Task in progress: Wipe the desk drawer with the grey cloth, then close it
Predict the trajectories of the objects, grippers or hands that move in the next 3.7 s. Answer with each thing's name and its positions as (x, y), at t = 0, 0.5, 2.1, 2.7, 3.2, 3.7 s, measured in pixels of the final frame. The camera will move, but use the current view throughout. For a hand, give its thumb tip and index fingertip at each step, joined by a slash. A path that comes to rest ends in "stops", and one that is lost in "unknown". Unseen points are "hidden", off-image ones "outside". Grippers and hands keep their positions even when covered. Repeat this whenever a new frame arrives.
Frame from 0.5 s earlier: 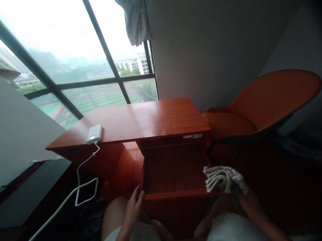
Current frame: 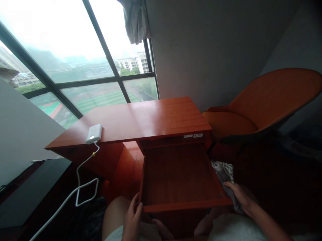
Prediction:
grey patterned cloth: (217, 165) (209, 153) (207, 153) (230, 188) (211, 154) hidden
left hand: (141, 202)/(139, 194) (140, 206)/(139, 196) (139, 205)/(139, 197) (139, 205)/(138, 197) (142, 206)/(140, 197) (144, 212)/(139, 195)

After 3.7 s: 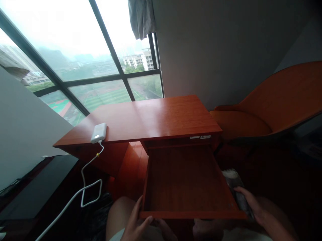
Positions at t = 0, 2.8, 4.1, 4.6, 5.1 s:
grey patterned cloth: hidden (202, 180) (216, 189) (212, 186) (212, 185)
red-brown wooden desk drawer: (187, 183) (181, 170) (184, 168) stops
left hand: (149, 215)/(144, 196) (148, 190)/(146, 178) (144, 183)/(146, 180) stops

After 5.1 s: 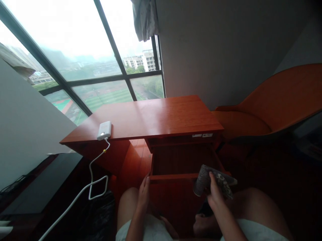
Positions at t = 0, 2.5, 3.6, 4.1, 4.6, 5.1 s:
grey patterned cloth: (214, 181) hidden (169, 180) (214, 178) (214, 175) (214, 172)
left hand: (147, 178)/(150, 175) (148, 175)/(150, 176) (147, 170)/(149, 176) (150, 177)/(149, 176) stops

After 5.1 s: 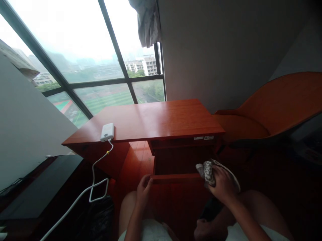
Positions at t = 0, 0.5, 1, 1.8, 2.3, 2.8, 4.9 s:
grey patterned cloth: (216, 174) (165, 179) (173, 178) (165, 181) (161, 183) (177, 178) (213, 183)
red-brown wooden desk drawer: (188, 166) (190, 166) (189, 165) (189, 166) (189, 165) (188, 164) (184, 146)
right hand: (208, 181)/(208, 169) (153, 195)/(155, 171) (169, 188)/(167, 175) unknown

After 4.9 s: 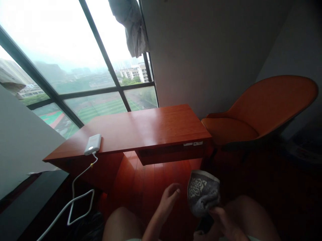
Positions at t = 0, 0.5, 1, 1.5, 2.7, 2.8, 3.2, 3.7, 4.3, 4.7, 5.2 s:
grey patterned cloth: (204, 193) (189, 199) (192, 212) (194, 217) (194, 221) (195, 223) (193, 221) (192, 188) (174, 136) stops
left hand: (180, 190)/(182, 187) (179, 196)/(186, 195) (182, 206)/(183, 201) (182, 214)/(184, 204) (192, 219)/(190, 200) (190, 217)/(192, 205) (177, 206)/(189, 212) (176, 179)/(187, 180) (165, 141)/(169, 144) (166, 138)/(165, 138) (162, 140)/(162, 141)
right hand: (209, 206)/(208, 205) (187, 215)/(180, 201) (202, 196)/(201, 185) (196, 197)/(196, 198) (177, 198)/(175, 198) (178, 196)/(176, 192) (193, 194)/(193, 196) (206, 195)/(203, 200) (202, 208)/(199, 208) (199, 206)/(197, 207) (186, 141)/(188, 136)

